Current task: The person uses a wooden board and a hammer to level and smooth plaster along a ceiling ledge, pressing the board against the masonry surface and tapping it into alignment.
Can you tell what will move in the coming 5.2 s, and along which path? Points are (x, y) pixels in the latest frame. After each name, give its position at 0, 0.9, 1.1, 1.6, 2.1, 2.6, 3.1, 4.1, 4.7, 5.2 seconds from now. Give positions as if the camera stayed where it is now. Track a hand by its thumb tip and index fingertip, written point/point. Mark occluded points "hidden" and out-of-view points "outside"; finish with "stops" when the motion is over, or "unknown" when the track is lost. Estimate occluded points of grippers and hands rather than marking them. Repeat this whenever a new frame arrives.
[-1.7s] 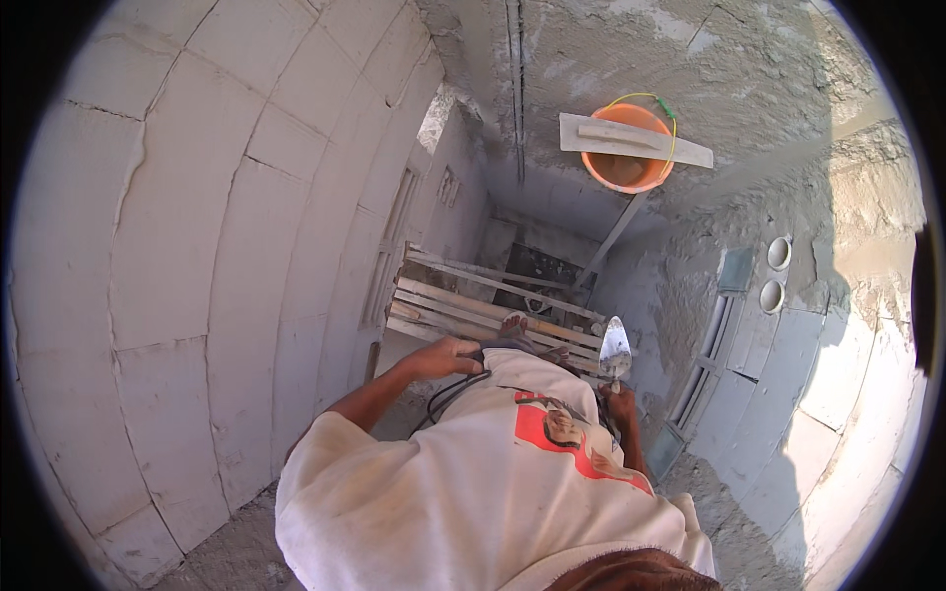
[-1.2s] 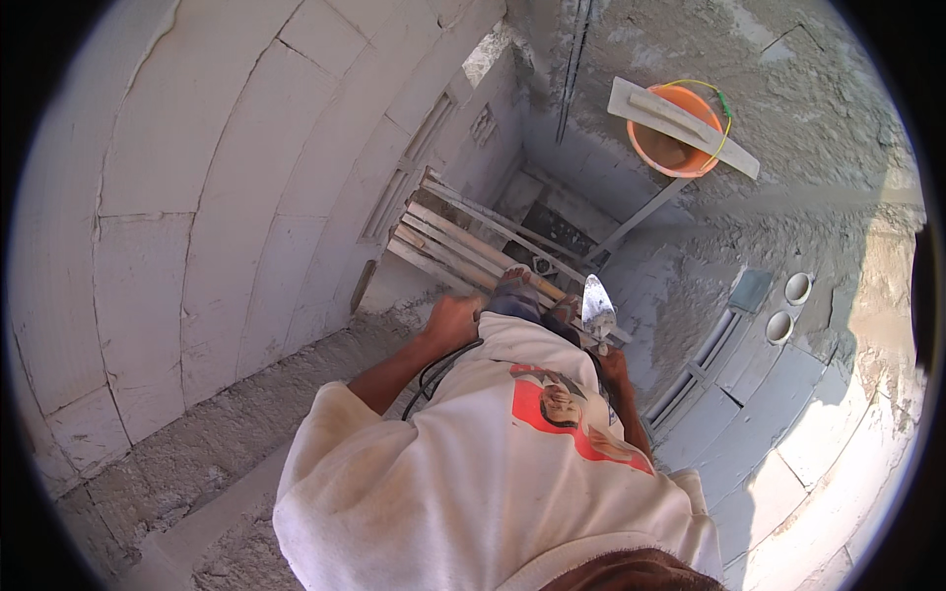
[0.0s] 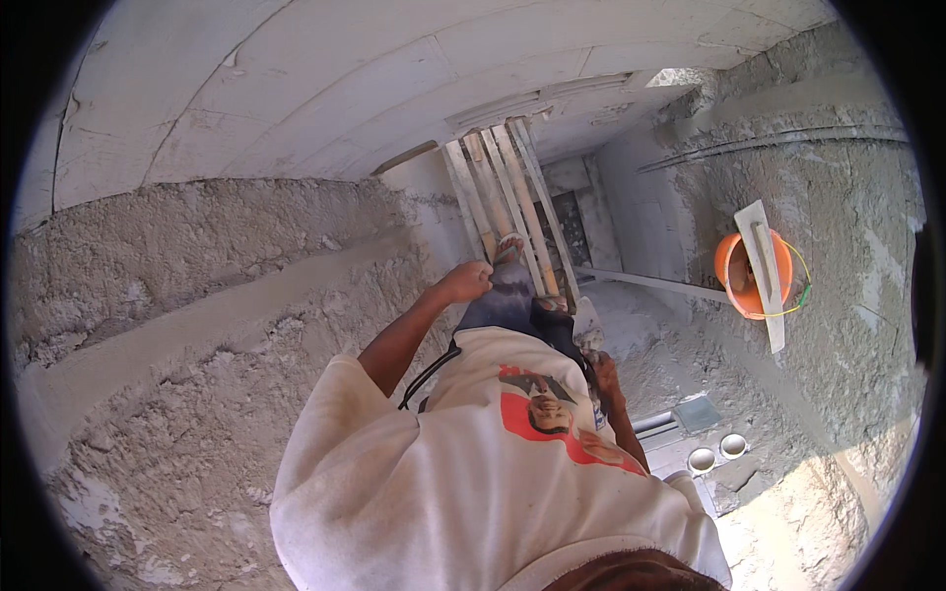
metal trowel with wooden handle: (588, 331) (597, 278) (574, 267) (552, 226) (501, 203) (489, 193) stops
hammer with blue band: (501, 139) (501, 139) (501, 139) (501, 139) (501, 139) (501, 139) (501, 139) (501, 139) (501, 139) (476, 139)
long flat wooden board: hidden hidden hidden hidden hidden (448, 151) (448, 151) (472, 139) (472, 136) (461, 131)
left hand: (489, 287)/(486, 277) (445, 348)/(441, 343) (460, 356)/(458, 352) (480, 323)/(477, 317) (468, 214)/(471, 214) (428, 168)/(439, 161) (403, 166)/(414, 147) (393, 170)/(405, 149) (384, 166)/(386, 136) (384, 150)/(386, 129)
right hand: (585, 355)/(589, 354) (603, 296)/(612, 299) (587, 284)/(600, 284) (558, 229)/(572, 227) (519, 205)/(520, 200) (510, 198)/(508, 188) (501, 178)/(505, 176) (523, 86)/(499, 77) (524, 87)/(502, 77) (468, 130)/(481, 118)

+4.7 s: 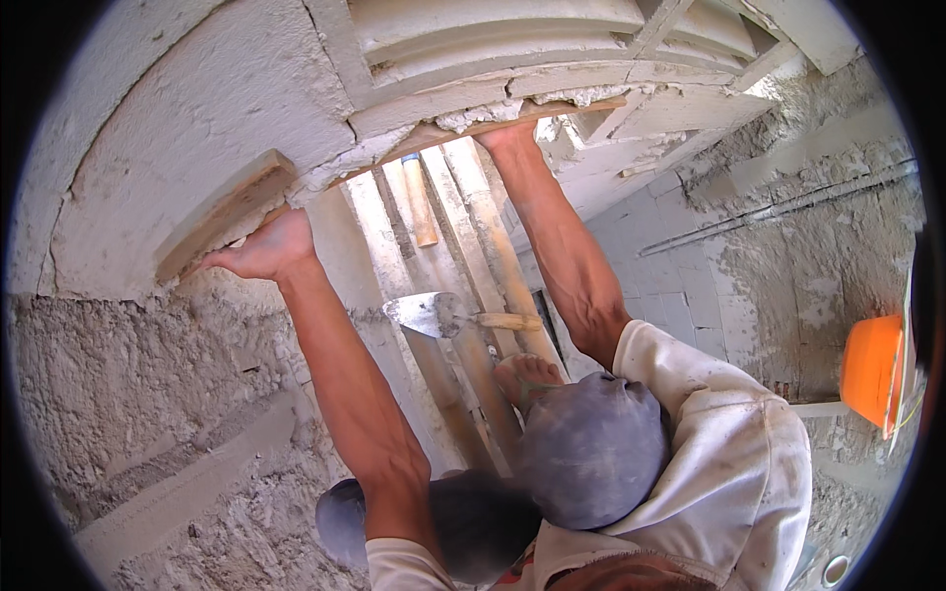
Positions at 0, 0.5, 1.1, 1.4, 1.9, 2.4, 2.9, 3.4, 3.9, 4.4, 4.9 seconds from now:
hammer with blue band: (417, 192) (416, 198) (449, 176) (422, 157) (364, 191) (372, 186) (371, 182) (380, 178) (383, 184) (388, 196) (496, 188)
long flat wooden board: (414, 145) (383, 161) (357, 171) (338, 178) (313, 203) (312, 212) (319, 198) (320, 196) (317, 199) (345, 181) (405, 146)
left hand: (196, 261)/(216, 188) (209, 221)/(222, 174) (225, 242)/(242, 192) (244, 215)/(253, 185) (249, 227)/(252, 202) (244, 239)/(247, 213) (251, 221)/(257, 194) (249, 223)/(256, 194) (242, 226)/(250, 199) (238, 231)/(246, 205) (307, 203)/(302, 177)
right hand: (534, 69)/(486, 43) (402, 180)/(427, 159) (421, 156)/(434, 159) (388, 137)/(397, 135) (337, 165)/(351, 172) (337, 172)/(348, 171) (338, 159)/(350, 153) (346, 162)/(352, 155) (345, 170)/(350, 161) (357, 190)/(367, 182) (468, 184)/(474, 182)

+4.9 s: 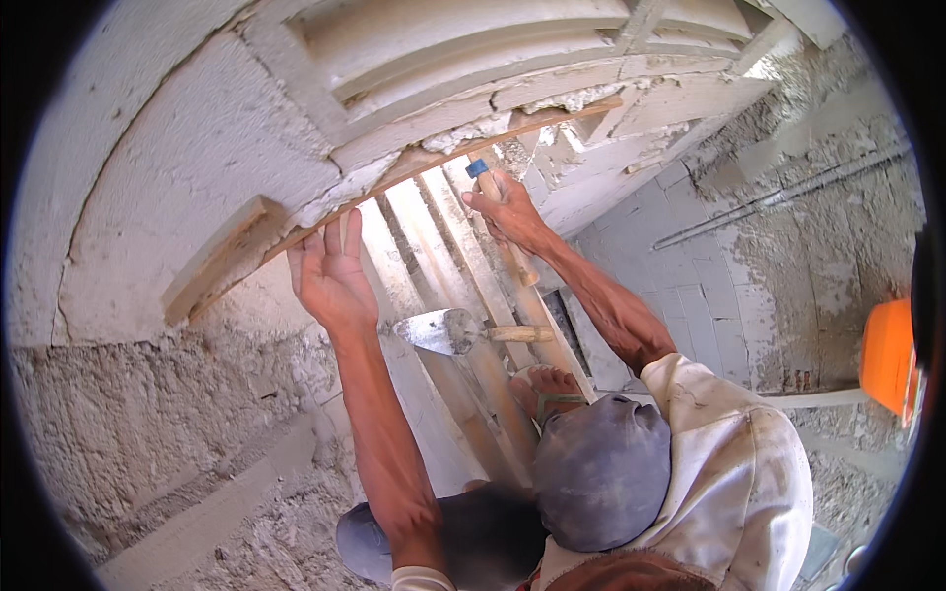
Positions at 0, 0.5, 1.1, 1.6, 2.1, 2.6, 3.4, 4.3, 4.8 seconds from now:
hammer with blue band: (495, 204) (489, 191) (526, 243) (507, 263) (480, 208) (408, 285) (356, 318) (405, 224) (213, 352)
long flat wooden board: (393, 176) (408, 168) (381, 182) (380, 186) (379, 184) (347, 205) (338, 210) (329, 216) (329, 216)
left hand: (306, 236)/(299, 209) (372, 207)/(350, 178) (249, 260)/(266, 202) (230, 231)/(258, 172) (233, 224)/(260, 169) (211, 281)/(222, 224) (198, 333)/(203, 288) (175, 355)/(194, 329) (233, 424)/(226, 416)
right hand: (468, 199)/(475, 197) (463, 166)/(468, 172) (516, 249)/(520, 252) (496, 258)/(509, 250) (488, 214)/(495, 213) (423, 295)/(427, 272) (371, 328)/(370, 295) (363, 216)/(363, 201) (253, 363)/(198, 337)

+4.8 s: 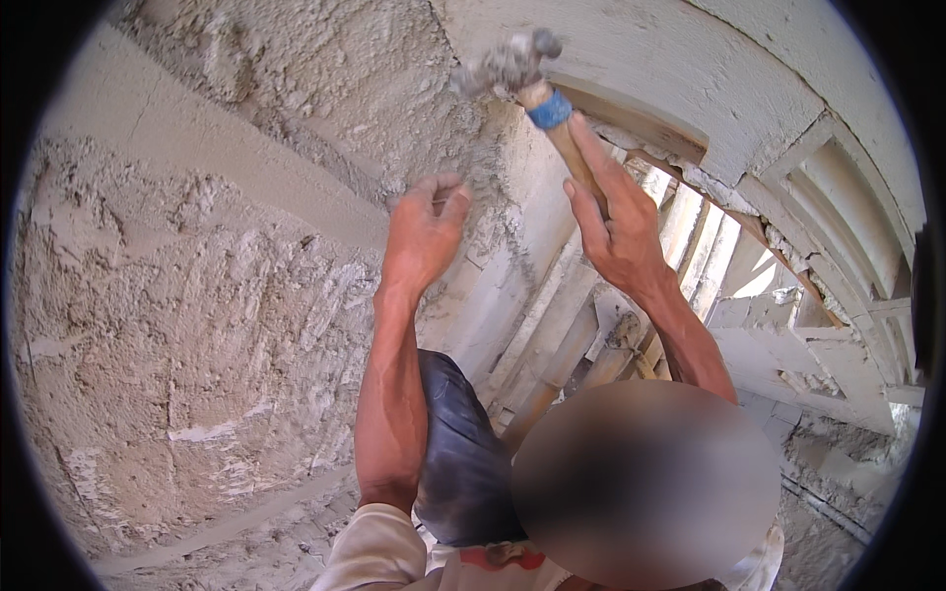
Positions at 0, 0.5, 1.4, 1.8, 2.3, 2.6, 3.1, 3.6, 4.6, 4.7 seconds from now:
hammer with blue band: (569, 145) (516, 122) (513, 112) (560, 180) (627, 281) (661, 275) (663, 305) (690, 285) (716, 287) (713, 285)
long flat wooden board: (695, 186) (695, 186) (695, 186) (695, 186) (695, 186) (695, 186) (695, 186) (695, 186) (722, 210) (721, 206)
left hand: (473, 189)/(458, 178) (487, 262)/(470, 233) (493, 268)/(477, 241) (509, 273)/(492, 244) (522, 269)/(509, 238) (564, 193)/(555, 162) (598, 179)/(593, 156) (642, 157)/(646, 153) (594, 113)/(645, 106) (601, 110)/(646, 104)
right hand: (577, 186)/(583, 126) (542, 148)/(522, 86) (541, 136)/(511, 82) (574, 195)/(550, 154) (612, 266)/(622, 240) (646, 261)/(656, 241) (650, 300)/(658, 284) (676, 276)/(680, 265) (708, 274)/(708, 267) (704, 271)/(705, 264)

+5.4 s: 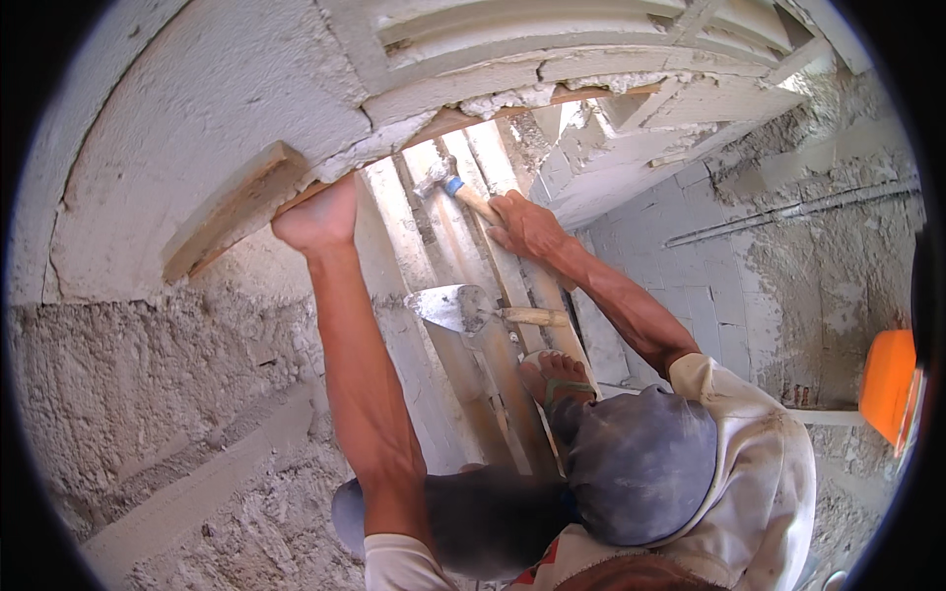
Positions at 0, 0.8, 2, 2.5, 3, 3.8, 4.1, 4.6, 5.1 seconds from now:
hammer with blue band: (489, 217) (503, 224) (503, 224) (503, 224) (503, 224) (503, 224) (503, 224) (512, 210) (452, 188)
long flat wooden board: (417, 140) (434, 129) (441, 137) (412, 156) (403, 158) (388, 166) stops
left hand: (254, 179)/(282, 123) (242, 244)/(267, 184) (198, 262)/(218, 183) (204, 261)/(215, 183) (198, 263)/(199, 196) (185, 285)/(186, 219) (184, 277)/(187, 217) (252, 231)/(255, 189) (267, 217)/(275, 184)
right hand: (493, 227)/(494, 204) (627, 58)/(608, 43) (626, 59)/(587, 30) (676, 121)/(618, 83) (588, 100)/(574, 89) (599, 97)/(582, 89) (599, 92)/(578, 86) (526, 226)/(530, 196) (419, 182)/(425, 167)

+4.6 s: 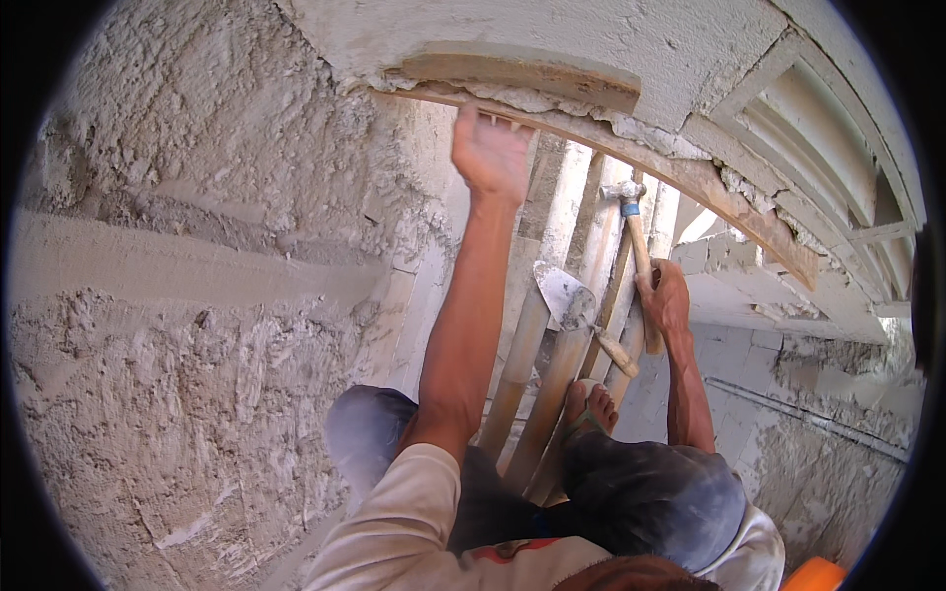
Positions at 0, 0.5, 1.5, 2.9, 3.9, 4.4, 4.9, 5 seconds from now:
hammer with blue band: (640, 256) (623, 205) (619, 177) hidden (668, 261) (679, 191) (615, 197) (603, 195)
long flat wooden board: (628, 151) (627, 154) (620, 153) (631, 171) (670, 187) (666, 228) (625, 262) (609, 263)
left hand: (465, 104)/(484, 77) (496, 105)/(511, 87) (495, 105)/(517, 98) (638, 163)/(633, 166) (633, 168)/(623, 173) (628, 219)/(629, 218) (660, 303)/(659, 278) (657, 307)/(657, 280)
right hand: (643, 276)/(661, 256) (607, 181)/(612, 174) (593, 127)/(592, 127) (595, 151)/(593, 143) (666, 220)/(667, 216) (686, 262)/(689, 249) (661, 273)/(667, 256) (657, 277)/(662, 259)

